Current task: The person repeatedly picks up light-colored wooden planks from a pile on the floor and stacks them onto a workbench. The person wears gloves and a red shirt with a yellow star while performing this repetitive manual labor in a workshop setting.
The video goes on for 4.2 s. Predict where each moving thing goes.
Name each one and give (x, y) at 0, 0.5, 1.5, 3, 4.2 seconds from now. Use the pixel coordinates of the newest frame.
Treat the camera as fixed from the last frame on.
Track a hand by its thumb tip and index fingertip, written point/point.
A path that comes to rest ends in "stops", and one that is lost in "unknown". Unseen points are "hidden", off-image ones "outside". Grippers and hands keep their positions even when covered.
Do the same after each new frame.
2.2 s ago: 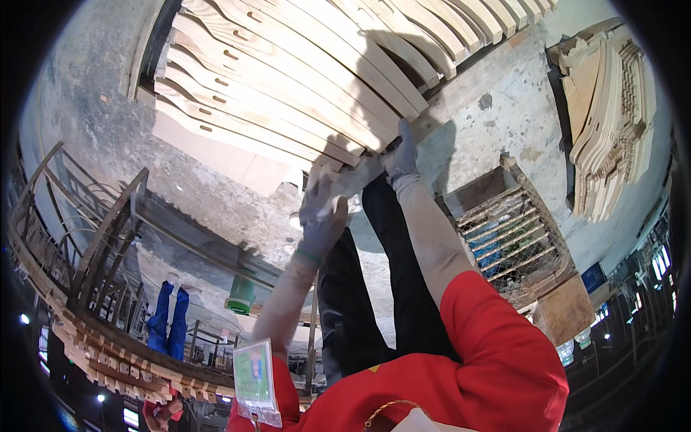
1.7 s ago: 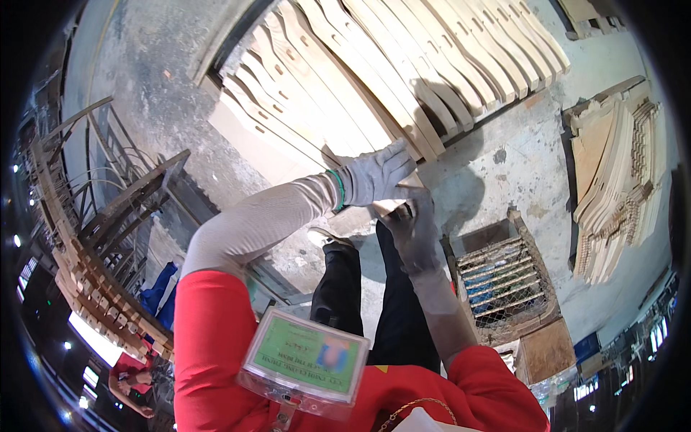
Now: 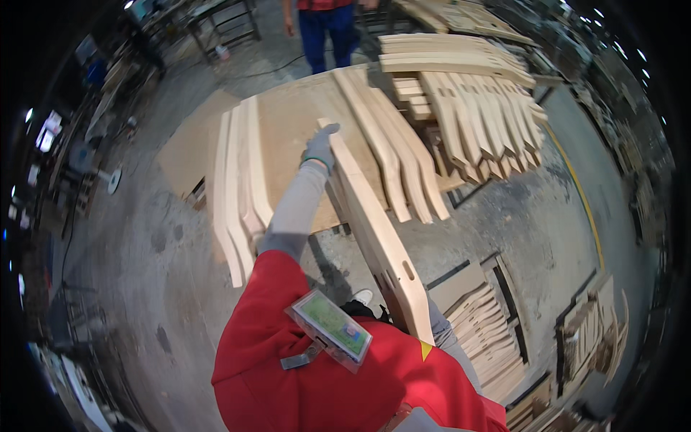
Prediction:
curved light wooden plank: (378, 232) (342, 209) (282, 179) (279, 176) (278, 169)
curved light wooden plank: (369, 237) (337, 210) (297, 170) stops
curved light wooden plank: (361, 240) (336, 215) (315, 170) stops
left hand: (335, 124)/(336, 124) (347, 225)/(354, 225) (303, 226)/(294, 208) (314, 251)/(309, 241) (316, 248)/(301, 236)
right hand: (413, 295)/(398, 294) (374, 262)/(373, 248) (365, 249)/(368, 231) (397, 210)/(405, 186) (381, 221)/(392, 200)

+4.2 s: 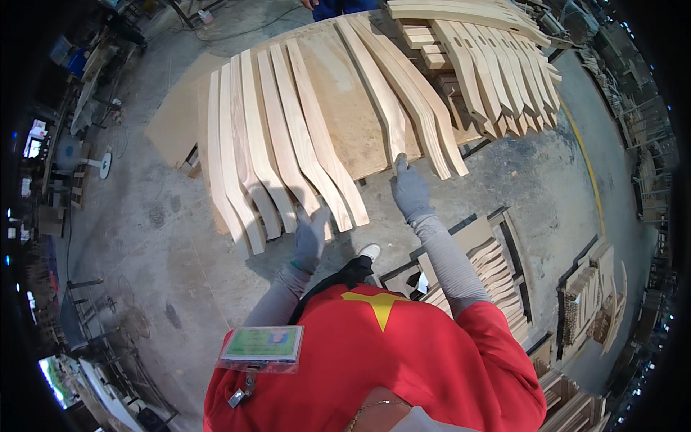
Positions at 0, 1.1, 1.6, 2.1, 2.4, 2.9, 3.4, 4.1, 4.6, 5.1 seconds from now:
curved light wooden plank: (301, 135) (301, 135) (290, 125) stops
curved light wooden plank: (321, 130) (323, 121) (308, 126) stops
left hand: (326, 214)/(308, 202) (349, 149)/(344, 142) (323, 128)/(319, 125) (335, 195)/(324, 166) (368, 235)/(364, 205) (422, 255)/(431, 232) (448, 299)/(462, 285) (430, 347)/(431, 331) (424, 341)/(420, 331) (446, 350)/(447, 344)
right hand: (394, 179)/(404, 156) (366, 207)/(363, 203) (353, 200)/(345, 201) (391, 226)/(386, 226) (415, 243)/(411, 243) (439, 321)/(436, 321) (386, 365)/(386, 363) (465, 366)/(467, 373) (479, 346)/(484, 354) (475, 347)/(477, 353)

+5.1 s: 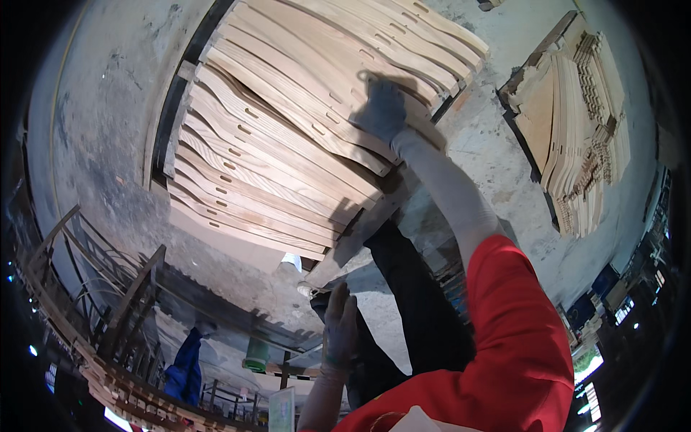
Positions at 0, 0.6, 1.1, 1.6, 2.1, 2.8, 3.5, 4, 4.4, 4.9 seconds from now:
curved light wooden plank: (343, 73) (299, 209) (307, 216) (206, 271) outside outside (237, 430) outside stops
curved light wooden plank: (354, 63) (307, 206) (313, 214) (217, 265) outside outside (226, 421) outside outside outside
curved light wooden plank: (376, 30) (376, 30) (364, 52) (371, 181) (431, 352) outside outside outside outside outside
curved light wooden plank: (389, 21) (389, 21) (375, 43) (383, 173) (440, 350) outside outside outside outside outside
left hand: (354, 303)/(346, 286) (317, 241)/(313, 222) (331, 279)/(311, 249) (288, 359)/(254, 326) outside outside (237, 430)/(239, 426) (229, 428)/(224, 422) outside/(245, 424) outside
right hand: (352, 110)/(366, 89) (354, 162)/(360, 156) (376, 62)/(395, 25) (418, 230)/(441, 203) (459, 284)/(457, 281) (270, 421)/(270, 407) outside/(254, 431) outside outside outside

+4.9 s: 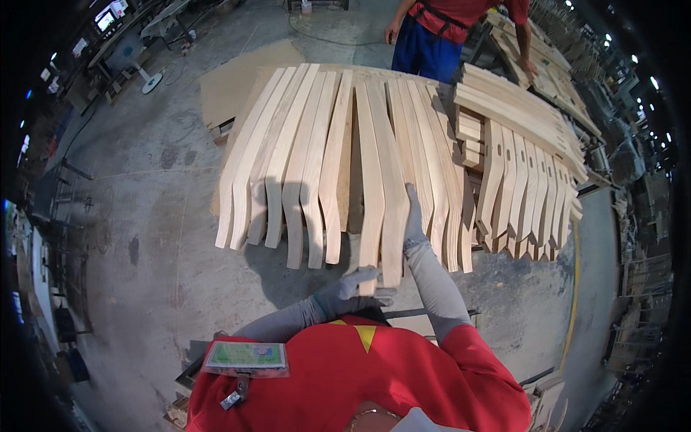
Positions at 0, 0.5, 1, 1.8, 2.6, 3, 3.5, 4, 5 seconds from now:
curved light wooden plank: (297, 162) (297, 162) (297, 162) (297, 162) (305, 161) (293, 157) (371, 182) (363, 186) (389, 185)
curved light wooden plank: (373, 178) (377, 168) (377, 165) (363, 169) stops
curved light wooden plank: (394, 178) (390, 170) (389, 165) (389, 173) (395, 173) (403, 178) (407, 200) (397, 200) (411, 194)
left hand: (371, 271)/(387, 273) (364, 286)/(369, 265) (327, 280)/(332, 274) (264, 215)/(267, 200) (317, 239)/(293, 221) (288, 235)/(288, 227) (342, 241)/(349, 248) (346, 251)/(358, 248) (370, 283)/(383, 267)
right hand: (403, 185)/(378, 182) (391, 274)/(385, 258) (386, 238)/(380, 226) (333, 238)/(346, 225) (374, 250)/(408, 227) (392, 259)/(413, 235) (380, 279)/(379, 262) (378, 263)/(370, 252) (385, 226)/(408, 213)

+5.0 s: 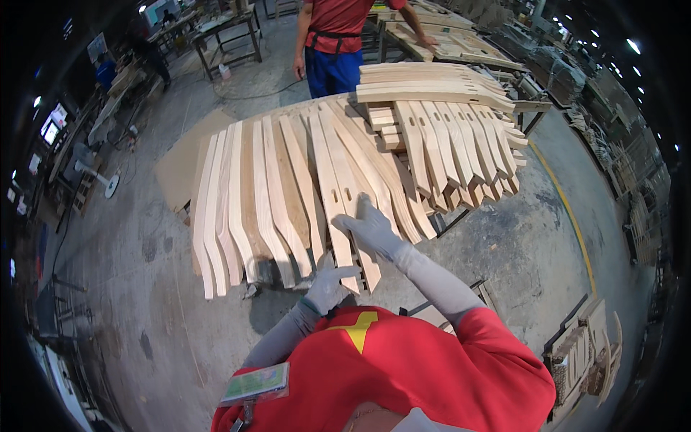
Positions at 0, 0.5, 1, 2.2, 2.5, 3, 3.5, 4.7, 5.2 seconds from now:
curved light wooden plank: (328, 189) (354, 179) (443, 119) (440, 107) stops
curved light wooden plank: (301, 186) (301, 186) (301, 186) (301, 186) (301, 186) (301, 186) (301, 186) (286, 197) (278, 204)
curved light wooden plank: (302, 184) (302, 184) (302, 184) (302, 184) (302, 184) (302, 184) (315, 193) (326, 185) (326, 185)
curved light wooden plank: (347, 187) (372, 178) (448, 106) (439, 98) stops
left hand: (351, 282)/(356, 263) (378, 268)/(387, 252) (312, 242)/(318, 233) (271, 275)/(276, 265) (238, 281)/(245, 271) (270, 283)/(283, 267) (282, 272)/(285, 269) (292, 260)/(296, 252) (274, 258)/(291, 260)
right hand: (338, 224)/(357, 208) (347, 173)/(362, 159) (448, 128)/(431, 100) (424, 194)/(419, 173) (354, 261)/(354, 243) (330, 289)/(343, 268) (322, 270)/(332, 260) (359, 245)/(377, 221) (362, 245)/(370, 222)

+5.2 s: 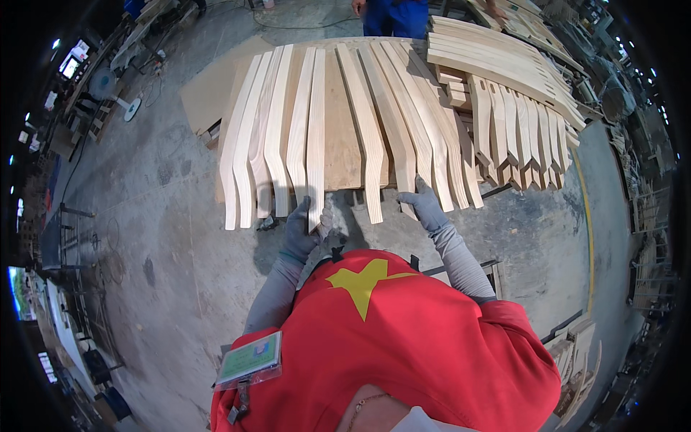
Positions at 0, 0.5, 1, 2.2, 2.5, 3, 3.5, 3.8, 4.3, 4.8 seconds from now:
curved light wooden plank: (316, 138) (314, 135) (318, 138) (334, 147) (341, 142) (347, 135) (383, 170) (419, 203) (506, 129) (515, 106)
curved light wooden plank: (367, 127) (367, 127) (368, 128) (367, 144) (364, 143) (370, 136) (405, 169) (422, 195) (494, 122) (505, 100)
left hand: (304, 197)/(322, 201) (321, 213)/(321, 206) (336, 224)/(332, 212) (357, 238)/(357, 221) (358, 237)/(339, 209) (312, 238)/(304, 217) (287, 207)/(294, 200) (297, 142)/(308, 137) (420, 94)/(415, 93) (438, 61)/(431, 67)
right hand: (400, 196)/(410, 175) (399, 197)/(415, 175) (364, 201)/(385, 173) (364, 227)/(368, 211) (362, 230)/(381, 203) (337, 137)/(359, 113) (380, 181)/(392, 148) (455, 235)/(438, 190) (528, 137)/(519, 106) (541, 123)/(537, 103)

